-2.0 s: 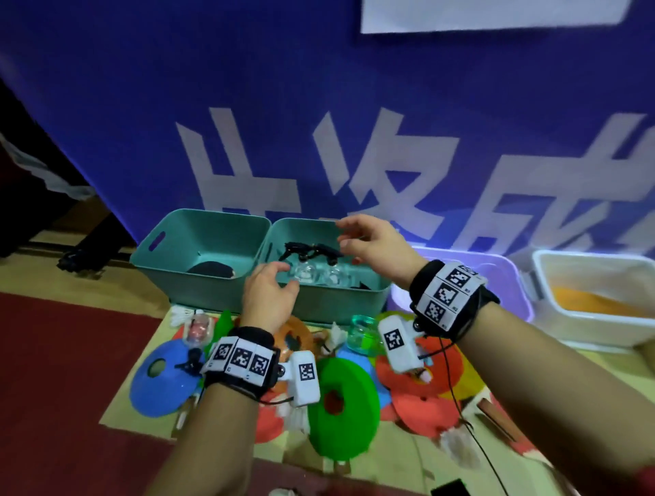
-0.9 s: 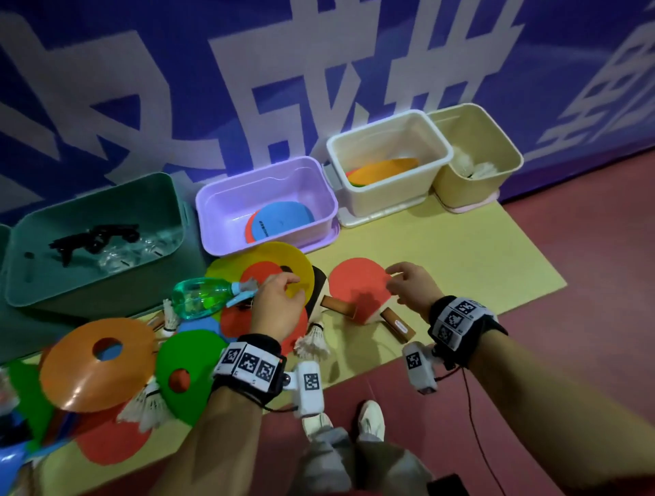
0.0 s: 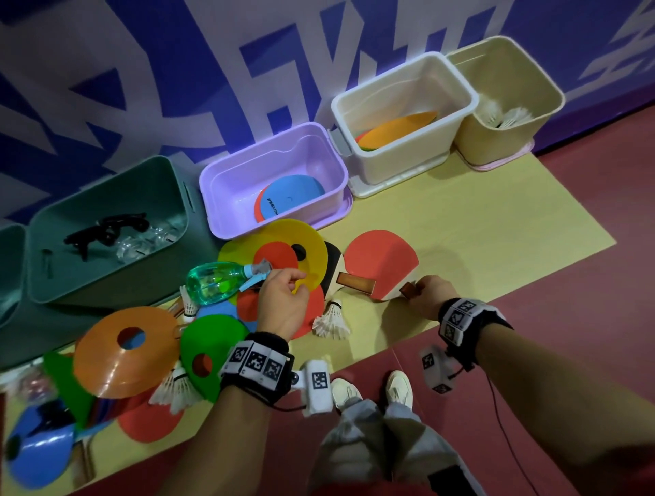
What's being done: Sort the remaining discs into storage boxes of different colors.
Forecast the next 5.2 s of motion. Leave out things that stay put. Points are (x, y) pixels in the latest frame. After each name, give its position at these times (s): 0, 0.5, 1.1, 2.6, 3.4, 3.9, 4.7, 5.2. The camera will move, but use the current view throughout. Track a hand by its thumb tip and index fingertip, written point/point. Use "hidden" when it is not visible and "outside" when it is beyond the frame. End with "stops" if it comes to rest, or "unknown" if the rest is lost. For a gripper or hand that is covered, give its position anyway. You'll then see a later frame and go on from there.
red table tennis racket: (381, 265) (402, 243) (366, 207) (351, 210) (344, 195) (359, 152) (493, 56) (485, 58)
red disc cone: (274, 262) (274, 262) (292, 279) (292, 282) (303, 266) (316, 219) (373, 120) (388, 123)
left hand: (300, 283)/(306, 275) (316, 261)/(320, 252) (281, 254)/(307, 251) (270, 253)/(274, 260) (266, 235)/(285, 234) (274, 194)/(264, 206) (361, 131)/(365, 122) (383, 126)/(370, 112)
right hand: (410, 293)/(418, 296) (440, 271)/(447, 265) (399, 241)/(407, 235) (383, 243)/(387, 236) (372, 231)/(380, 223) (389, 197)/(397, 191) (534, 87)/(549, 80) (536, 80)/(547, 68)

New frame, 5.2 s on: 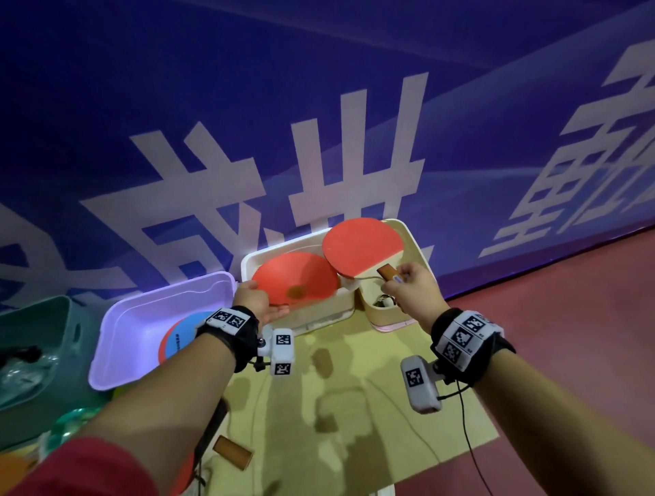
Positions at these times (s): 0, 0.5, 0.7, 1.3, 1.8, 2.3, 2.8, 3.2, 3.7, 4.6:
red table tennis racket: (363, 248) (357, 258) (344, 262) (17, 411) outside outside outside outside outside outside
red disc cone: (296, 279) (290, 289) stops
left hand: (262, 301)/(258, 284) (290, 296)/(290, 292) (275, 304)/(277, 296) outside outside outside outside outside outside outside
right hand: (384, 287)/(393, 278) (382, 294)/(390, 283) (370, 298)/(378, 287) (60, 472)/(62, 453) outside outside outside outside outside outside

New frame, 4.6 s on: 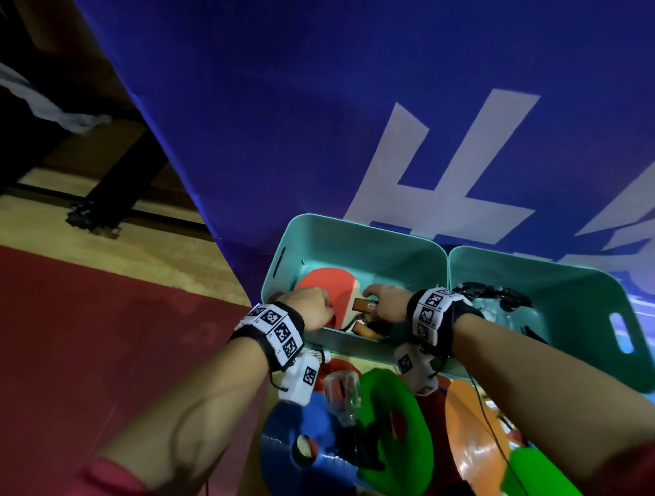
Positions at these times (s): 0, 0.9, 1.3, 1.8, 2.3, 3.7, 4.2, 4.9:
red table tennis racket: (333, 294) (346, 300) stops
green spray bottle: (591, 429) (591, 429) (591, 429) (591, 429) (591, 429) (620, 441) (619, 447) (616, 440)
left hand: (330, 309)/(329, 306) (364, 312)/(359, 293) (500, 415)/(490, 387) outside outside (602, 448)/(613, 427) (604, 458)/(611, 429) (612, 465)/(604, 417)
right hand: (371, 314)/(364, 293) (415, 300)/(409, 275) (595, 414)/(585, 381) outside outside outside outside outside

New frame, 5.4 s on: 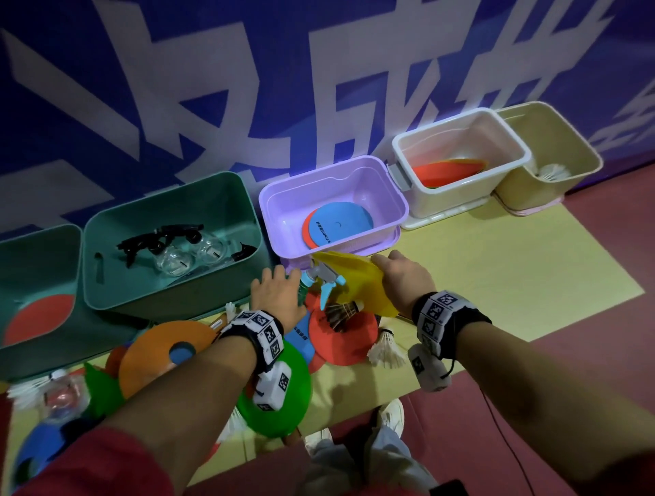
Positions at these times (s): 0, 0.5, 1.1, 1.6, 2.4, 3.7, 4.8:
yellow disc cone: (356, 281) (382, 267) (371, 193) (298, 157) (258, 188) (271, 171) (266, 174)
green spray bottle: (308, 285) (318, 271) (281, 243) (174, 220) (175, 235) (215, 209) (228, 221)
left hand: (305, 307)/(295, 275) (318, 294)/(308, 261) (300, 238)/(281, 216) (149, 174)/(149, 173) (171, 203)/(141, 179) (200, 191)/(199, 196) (214, 207)/(214, 211)
right hand: (391, 279)/(375, 265) (427, 269)/(409, 241) (410, 233)/(405, 209) (319, 200)/(316, 196) (298, 203)/(284, 184) (306, 183)/(291, 169) (299, 180)/(287, 170)

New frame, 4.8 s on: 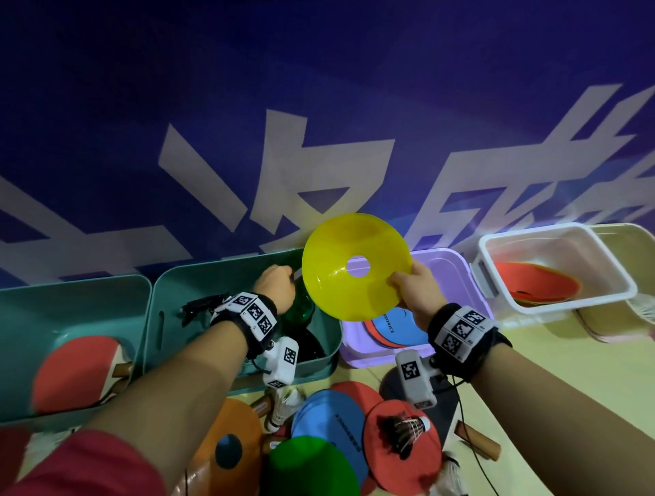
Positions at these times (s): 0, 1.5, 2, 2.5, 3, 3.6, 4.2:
yellow disc cone: (357, 267) (576, 344) (619, 312) (577, 274) (528, 275) (518, 281) (536, 281)
left hand: (289, 282)/(289, 288) (631, 427)/(612, 358) (635, 354)/(637, 324) (612, 295)/(608, 291) (551, 287)/(546, 283) (550, 297)/(544, 287) (550, 312)/(554, 308)
right hand: (393, 281)/(382, 268) outside outside outside (618, 280)/(605, 273) (592, 283)/(577, 281) (621, 306)/(600, 296)

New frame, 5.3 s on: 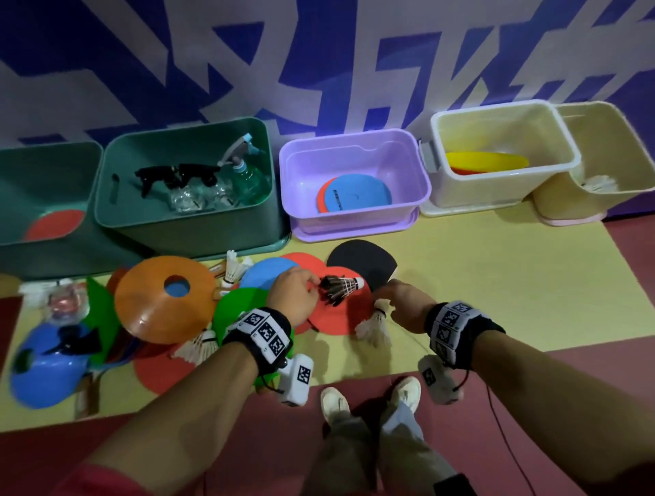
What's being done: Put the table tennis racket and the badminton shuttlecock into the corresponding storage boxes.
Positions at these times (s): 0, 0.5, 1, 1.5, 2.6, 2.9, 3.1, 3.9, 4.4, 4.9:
white feather shuttlecock: (375, 325) (375, 325) (387, 315) (460, 267) (456, 242) (452, 242) (456, 239) (553, 202) outside outside
black-faced table tennis racket: (362, 264) (362, 264) (362, 264) (360, 265) (358, 261) (369, 256) (379, 252) (504, 231) (631, 155) (622, 74)
left hand: (310, 288)/(319, 283) (308, 296)/(316, 292) (333, 296)/(343, 294) (405, 297)/(409, 288) (425, 275)/(417, 276) (432, 270)/(425, 267) (440, 267)/(434, 264) (519, 230)/(531, 232) (618, 173)/(644, 168) (630, 115)/(644, 103)
right hand: (400, 306)/(368, 298) (388, 327)/(361, 311) (404, 330)/(401, 310) (473, 282)/(488, 273) (472, 254)/(480, 245) (469, 255)/(476, 243) (471, 253)/(481, 243) (565, 221)/(576, 215) outside outside

